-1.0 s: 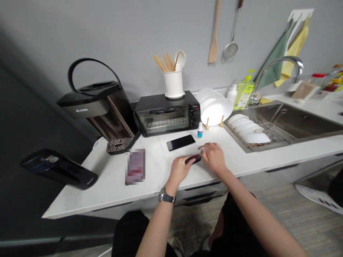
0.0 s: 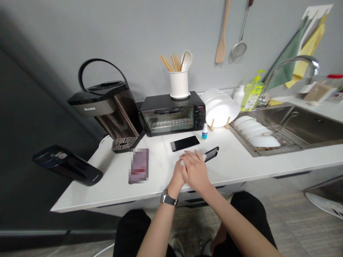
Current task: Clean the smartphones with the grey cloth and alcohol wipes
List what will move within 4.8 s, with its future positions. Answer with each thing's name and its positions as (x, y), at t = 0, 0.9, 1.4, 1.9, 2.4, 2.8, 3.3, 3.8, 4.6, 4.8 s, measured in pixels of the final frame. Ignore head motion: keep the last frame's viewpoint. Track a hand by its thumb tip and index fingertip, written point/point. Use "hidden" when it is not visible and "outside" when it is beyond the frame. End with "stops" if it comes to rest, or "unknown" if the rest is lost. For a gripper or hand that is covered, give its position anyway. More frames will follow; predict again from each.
dark grey smartphone: (208, 156) (203, 159) (212, 156) (206, 156) (200, 161) (202, 160) (211, 154) (207, 155) (203, 159) (202, 159)
grey cloth: (203, 157) (208, 149) (190, 161) (179, 167) (201, 155) (208, 152) (188, 162) (201, 158) (207, 152) (187, 167)
right hand: (185, 163)/(180, 159) (209, 148)/(207, 153) (191, 161)/(189, 160) (181, 166)/(173, 161) (203, 154)/(197, 155) (209, 152)/(206, 155) (189, 161)/(185, 158) (181, 165)/(176, 160) (214, 148)/(203, 150) (195, 161)/(186, 159)

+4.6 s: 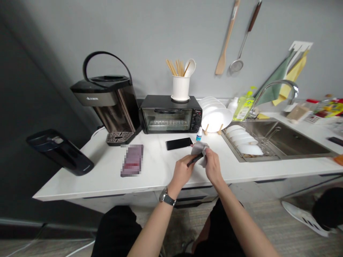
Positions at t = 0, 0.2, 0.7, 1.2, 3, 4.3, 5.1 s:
grey cloth: (200, 151) (181, 163) (190, 155) (186, 162) (182, 166) (183, 167) (185, 163)
left hand: (195, 159)/(199, 158) (192, 163)/(195, 163) (192, 164)/(194, 166) (192, 165)/(193, 167) (188, 162)/(190, 167) (188, 164)/(190, 168) (190, 162)/(193, 166)
right hand: (207, 149)/(197, 150) (189, 158)/(181, 156) (190, 155)/(185, 156) (192, 153)/(185, 153) (190, 152)/(182, 153) (190, 151)/(182, 151) (191, 146)/(183, 147)

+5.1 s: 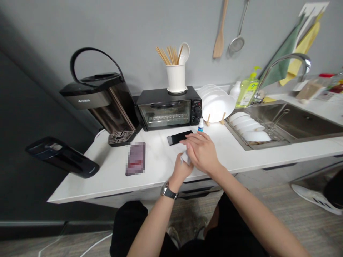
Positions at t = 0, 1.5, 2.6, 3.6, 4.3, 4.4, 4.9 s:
grey cloth: (185, 157) (193, 150) (193, 159) (173, 160) (174, 162) (175, 163) (182, 161)
left hand: (193, 156)/(195, 159) (180, 171)/(176, 150) (181, 173)/(176, 151) (176, 172)/(176, 151) (176, 172)/(174, 151) (178, 173)/(174, 151) (175, 172)/(174, 152)
right hand: (190, 139)/(182, 141) (199, 154)/(195, 149) (197, 169)/(194, 159) (169, 179)/(173, 159) (166, 185)/(171, 160) (174, 187)/(177, 163) (167, 182)/(172, 159)

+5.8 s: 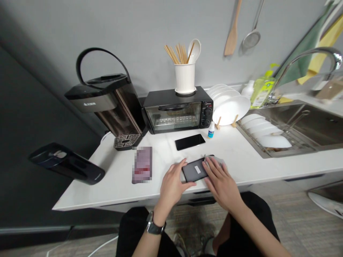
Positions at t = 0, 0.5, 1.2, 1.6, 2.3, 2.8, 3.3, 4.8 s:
dark grey smartphone: (200, 169) (203, 169) (198, 168) (203, 165) (201, 168) (204, 165) stops
grey cloth: (219, 163) (193, 167) (208, 162) (195, 173) (209, 170) (189, 177) (196, 166) (196, 164)
left hand: (192, 183)/(187, 158) (189, 180)/(185, 156) (193, 180)/(186, 157) (188, 180)/(186, 158) (190, 181)/(186, 158) (188, 181)/(186, 158) (183, 179)/(186, 159) (193, 180)/(188, 159)
right hand: (204, 179)/(203, 162) (193, 177)/(192, 160) (204, 178)/(209, 159) (195, 191)/(197, 168) (206, 180)/(209, 161) (194, 187)/(191, 169) (184, 177)/(187, 161) (199, 177)/(196, 160)

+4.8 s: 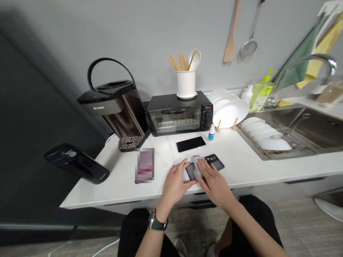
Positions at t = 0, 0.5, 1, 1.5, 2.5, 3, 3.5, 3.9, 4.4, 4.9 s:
dark grey smartphone: (206, 166) (207, 165) (194, 169) (200, 167) (206, 165) (208, 164) (201, 168) (201, 168) (209, 166) (208, 165)
grey cloth: (197, 166) (188, 171) (204, 162) (204, 173) (189, 174) (189, 171) (214, 156) (208, 164) (189, 173) (188, 172)
right hand: (199, 178)/(197, 162) (186, 189)/(187, 168) (204, 171)/(213, 153) (206, 184)/(208, 163) (187, 190)/(188, 169) (184, 180)/(190, 162) (207, 166)/(210, 155) (207, 170)/(204, 156) (197, 178)/(192, 165) (191, 179)/(186, 164)

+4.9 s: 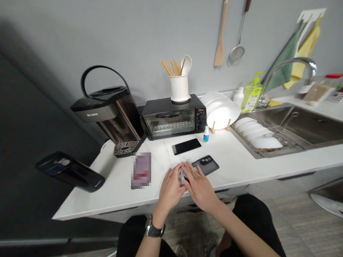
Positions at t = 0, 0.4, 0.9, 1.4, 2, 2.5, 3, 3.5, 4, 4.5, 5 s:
dark grey smartphone: (203, 166) (198, 169) (198, 171) (203, 168) (204, 168) (204, 167) (198, 170) (198, 170) (203, 166) (203, 166) (197, 170)
grey cloth: (183, 175) (207, 163) (208, 159) (187, 173) (185, 175) (189, 164) (207, 160) (213, 160) (189, 164) (192, 167) (200, 161)
left hand: (185, 182)/(184, 164) (190, 183)/(186, 165) (190, 185)/(184, 164) (186, 184)/(184, 164) (188, 184)/(185, 165) (189, 183)/(186, 164) (192, 184)/(186, 163) (192, 186)/(185, 163) (187, 182)/(185, 164) (189, 183)/(185, 163) (192, 184)/(186, 163)
right hand: (186, 181)/(181, 167) (214, 168)/(209, 156) (205, 175)/(200, 162) (191, 185)/(183, 172) (192, 184)/(184, 172) (195, 176)/(188, 165) (209, 169)/(203, 158) (213, 174)/(205, 161) (191, 182)/(185, 166) (193, 182)/(191, 167) (200, 177)/(199, 162)

